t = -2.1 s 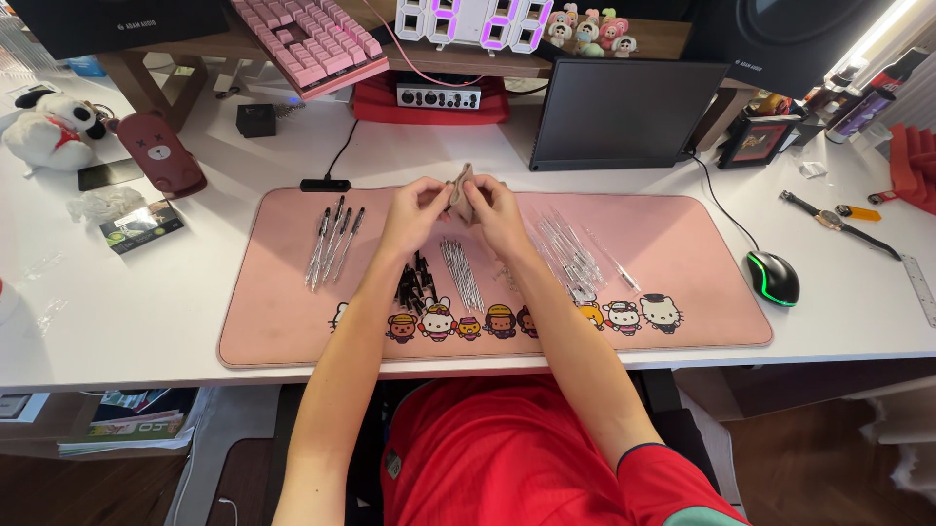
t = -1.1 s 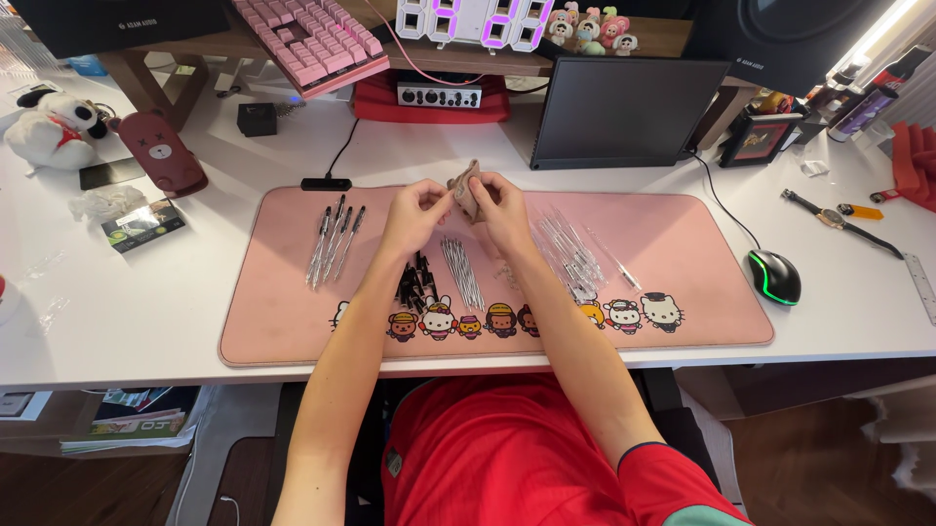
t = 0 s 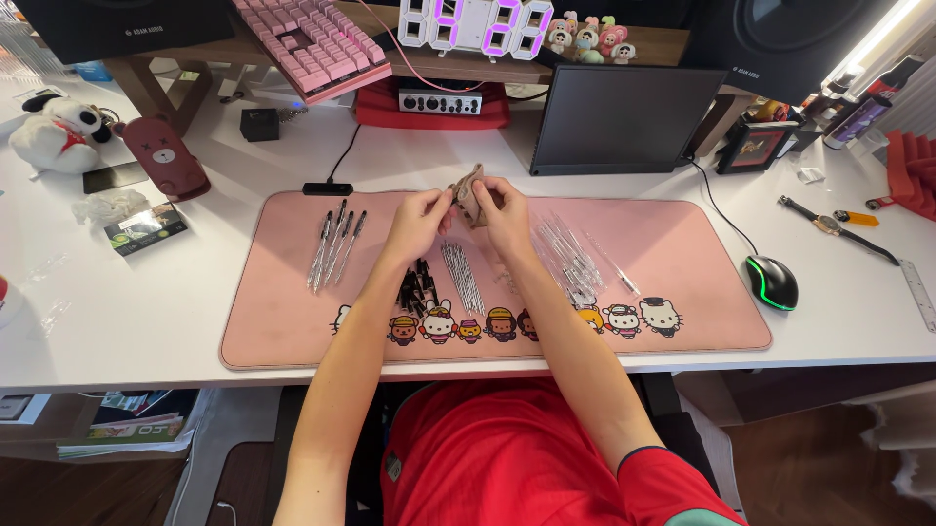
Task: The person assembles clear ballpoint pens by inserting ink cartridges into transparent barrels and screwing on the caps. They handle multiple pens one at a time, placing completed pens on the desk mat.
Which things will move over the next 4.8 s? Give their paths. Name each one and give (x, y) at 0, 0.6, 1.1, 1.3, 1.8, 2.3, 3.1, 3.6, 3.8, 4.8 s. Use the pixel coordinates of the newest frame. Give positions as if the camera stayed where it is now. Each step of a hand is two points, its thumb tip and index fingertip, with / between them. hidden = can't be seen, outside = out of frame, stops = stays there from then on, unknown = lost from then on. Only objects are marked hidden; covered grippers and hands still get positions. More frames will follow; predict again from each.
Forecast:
black pen cap: (450, 190) (450, 191) (450, 190) (451, 192) (449, 190) (431, 183) (450, 189) stops
left hand: (450, 192)/(455, 216) (456, 196)/(454, 205) (453, 195)/(454, 204) (457, 201)/(455, 204) (450, 192)/(455, 190) (425, 175)/(432, 175) (462, 197)/(458, 189) (458, 198)/(451, 188) (451, 193)/(448, 182) (461, 200)/(457, 193)

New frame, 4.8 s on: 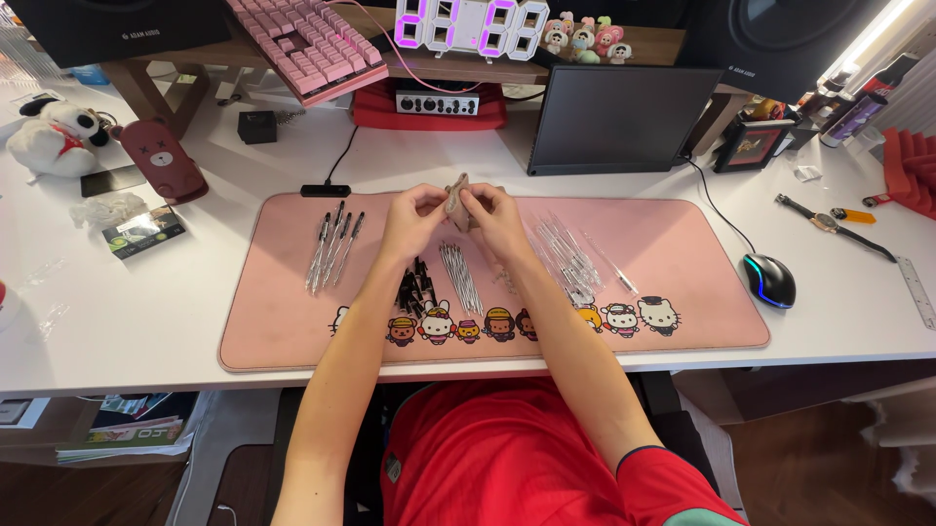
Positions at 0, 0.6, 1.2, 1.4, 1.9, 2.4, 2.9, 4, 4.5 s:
black pen cap: (445, 190) (446, 192) (445, 196) (445, 196) (444, 191) (438, 187) (425, 179) (438, 188) (481, 179)
left hand: (458, 201)/(454, 194) (454, 203)/(450, 198) (450, 202)/(454, 208) (447, 203)/(448, 202) (450, 200)/(450, 191) (445, 188)/(445, 183) (424, 177)/(423, 173) (442, 191)/(440, 185) (401, 199)/(394, 201)
right hand: (456, 190)/(454, 191) (470, 183)/(468, 187) (467, 189)/(470, 192) (467, 190)/(468, 193) (466, 190)/(467, 191) (465, 186)/(464, 191) (476, 172)/(477, 176) (448, 203)/(447, 194) (497, 180)/(495, 172)

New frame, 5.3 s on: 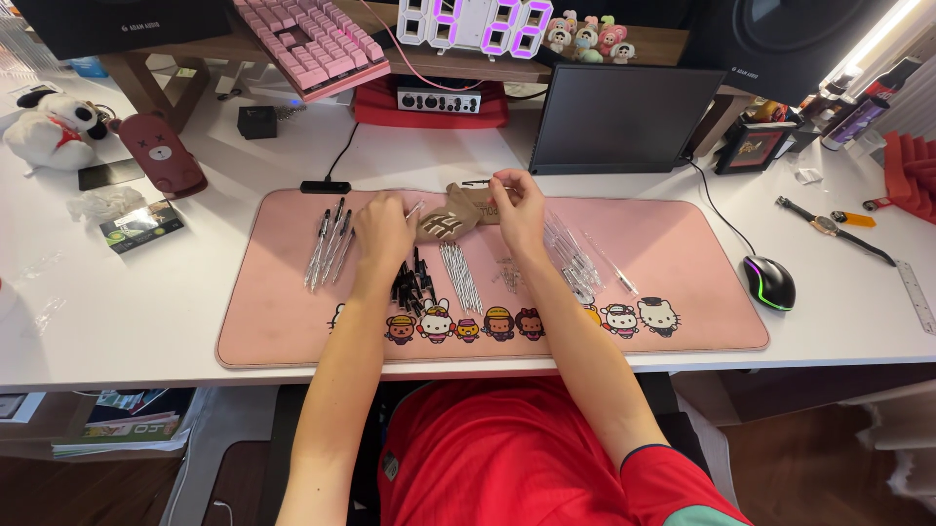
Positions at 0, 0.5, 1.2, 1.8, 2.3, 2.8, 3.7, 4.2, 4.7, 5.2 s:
clear pen barrel with refill: (407, 216) (418, 182) (454, 213) (454, 215) (453, 217) (448, 225) (446, 221) (462, 212) stops
left hand: (415, 216)/(404, 216) (425, 181)/(421, 178) (460, 206)/(460, 201) (462, 210)/(464, 205) (463, 211)/(463, 208) (461, 211)/(461, 208) (458, 203)/(458, 199) (465, 213)/(466, 208) stops
right hand: (494, 181)/(495, 175) (501, 174)/(502, 171) (507, 167)/(504, 163) (509, 166)/(508, 166) (504, 168)/(503, 169) (492, 175)/(492, 175) (478, 181)/(474, 173) (491, 175)/(491, 162) (474, 187)/(489, 168) (477, 185)/(494, 160)

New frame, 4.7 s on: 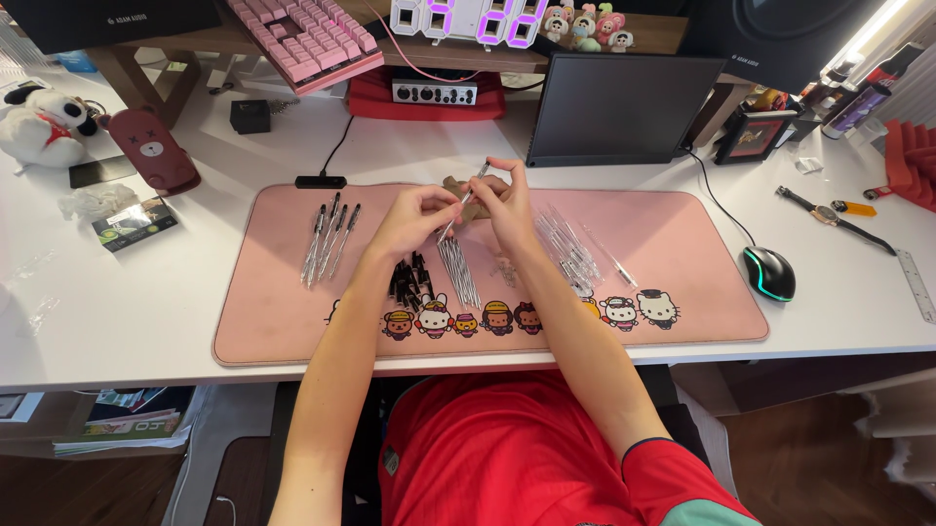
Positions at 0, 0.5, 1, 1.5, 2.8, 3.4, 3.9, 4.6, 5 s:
black pen cap: (483, 169) (484, 168) (483, 166) (484, 170) (489, 179) (432, 221) (428, 169) (427, 148) (491, 169)
clear pen barrel with refill: (459, 209) (457, 208) (458, 206) (457, 207) (443, 174) (457, 190) (473, 168) (444, 193) (453, 187)
left hand: (464, 209)/(462, 203) (463, 205)/(460, 198) (464, 208)/(460, 200) (463, 208)/(462, 202) (441, 180)/(435, 167) (452, 188)/(457, 201) (380, 149)/(426, 160) (442, 178)/(453, 182) (429, 172)/(453, 180)
right hand: (472, 181)/(486, 162) (475, 179)/(492, 153) (473, 179)/(488, 155) (477, 178)/(487, 163) (477, 173)/(477, 175) (469, 177)/(460, 178) (496, 164)/(495, 175) (480, 172)/(461, 174) (492, 165)/(482, 166)

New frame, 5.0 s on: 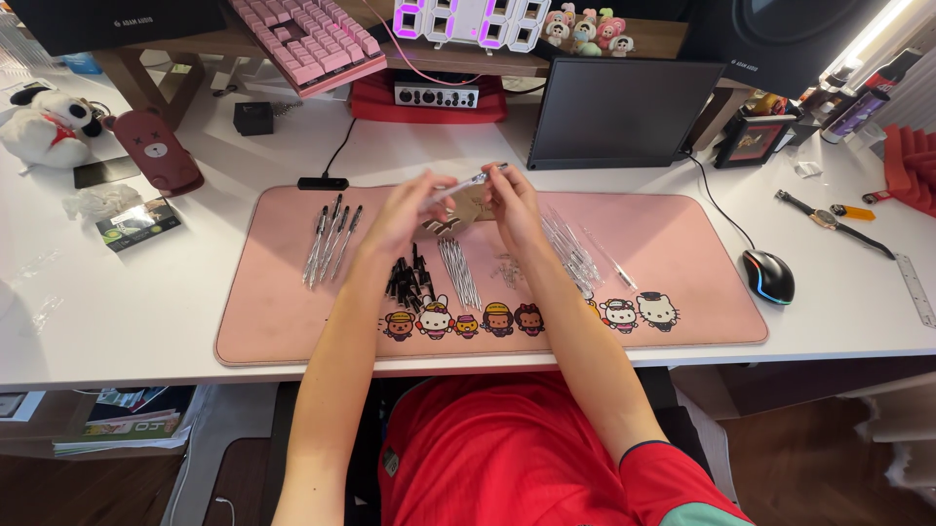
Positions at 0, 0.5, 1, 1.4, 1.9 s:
black pen cap: (493, 171) (445, 192) (408, 171) (359, 215) hidden
clear pen barrel with refill: (455, 188) (418, 160) (393, 202) (343, 252) hidden
clear pen barrel with white label: (610, 259) (610, 259) (610, 259) (610, 259) (578, 176)
left hand: (431, 174)/(455, 182) (432, 170)/(438, 165) (395, 197)/(410, 187) (332, 230)/(345, 236) (365, 213)/(374, 207)
right hand: (493, 167)/(484, 169) (452, 199)/(448, 196) (494, 187)/(494, 173) (595, 240)/(609, 243) (563, 183)/(569, 188)

